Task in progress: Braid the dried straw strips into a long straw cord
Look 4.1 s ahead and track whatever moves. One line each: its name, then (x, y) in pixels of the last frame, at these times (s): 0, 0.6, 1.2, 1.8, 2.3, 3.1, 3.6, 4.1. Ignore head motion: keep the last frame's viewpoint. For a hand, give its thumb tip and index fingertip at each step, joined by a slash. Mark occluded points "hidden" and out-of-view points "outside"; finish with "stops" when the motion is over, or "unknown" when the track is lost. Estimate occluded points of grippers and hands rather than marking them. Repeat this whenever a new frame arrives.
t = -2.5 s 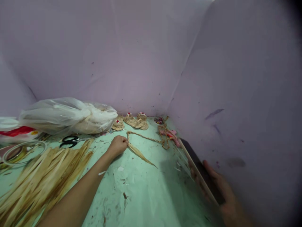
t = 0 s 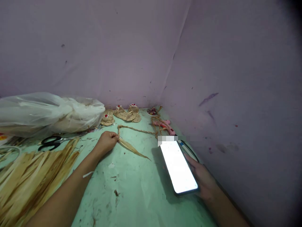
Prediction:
black smartphone: (178, 166) (190, 174) stops
right hand: (180, 155)/(168, 157) (219, 169)/(208, 164) (206, 188)/(191, 181) (223, 208)/(205, 192) (206, 152)/(202, 137) (185, 168)/(180, 142) (203, 152)/(201, 142) (199, 182)/(192, 173)

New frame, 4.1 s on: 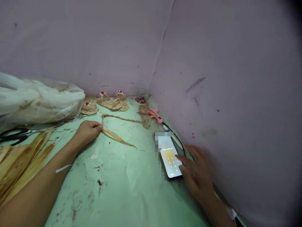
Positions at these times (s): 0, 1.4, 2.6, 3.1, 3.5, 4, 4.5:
black smartphone: (170, 155) (170, 155) (171, 156) (171, 143) stops
right hand: (181, 164)/(176, 156) (189, 184)/(179, 172) (168, 175)/(183, 155) (171, 158)/(188, 141) (172, 148)/(171, 138) (171, 149)/(170, 140) (187, 150)/(180, 142)

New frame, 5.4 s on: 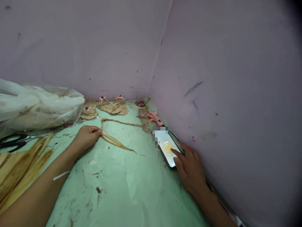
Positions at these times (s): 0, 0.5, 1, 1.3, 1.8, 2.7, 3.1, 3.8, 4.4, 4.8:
right hand: (176, 158)/(171, 150) (178, 154)/(173, 144) (168, 149)/(162, 141) (193, 167)/(184, 156) (173, 162)/(168, 151) (186, 170)/(180, 156) (180, 170)/(174, 159) (176, 160)/(171, 151) (108, 130)/(107, 129) (102, 137)/(100, 135)

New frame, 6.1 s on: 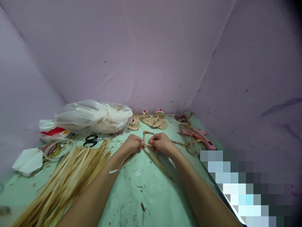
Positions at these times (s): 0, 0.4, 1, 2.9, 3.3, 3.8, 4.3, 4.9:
right hand: (149, 143)/(150, 145) (146, 146)/(147, 150) (149, 141)/(146, 141) (146, 145)/(145, 144) (147, 149)/(146, 148) (144, 152)/(144, 146) (142, 156)/(141, 149) (145, 147)/(144, 148)

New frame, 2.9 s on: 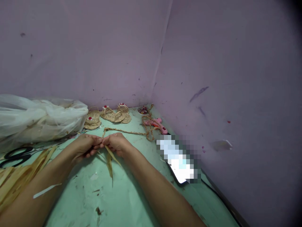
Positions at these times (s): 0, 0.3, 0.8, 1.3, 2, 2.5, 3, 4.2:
braided straw cord: (109, 129) (110, 129) (108, 129) (108, 131) (102, 134) stops
left hand: (106, 141)/(102, 146) (103, 147)/(100, 149) unknown
right hand: (104, 145)/(101, 144) (106, 148)/(105, 147) (100, 153)/(101, 146) (97, 158)/(97, 151) (105, 147)/(103, 148) (104, 149)/(104, 150) (104, 149)/(103, 150) (102, 152)/(105, 151)

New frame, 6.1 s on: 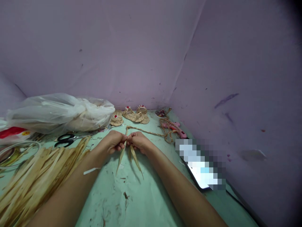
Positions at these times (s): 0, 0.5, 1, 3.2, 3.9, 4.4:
right hand: (127, 142)/(128, 142) (131, 147)/(130, 145) (123, 149)/(124, 147) (123, 144)/(125, 145) (129, 147)/(130, 144) (129, 154)/(127, 157)

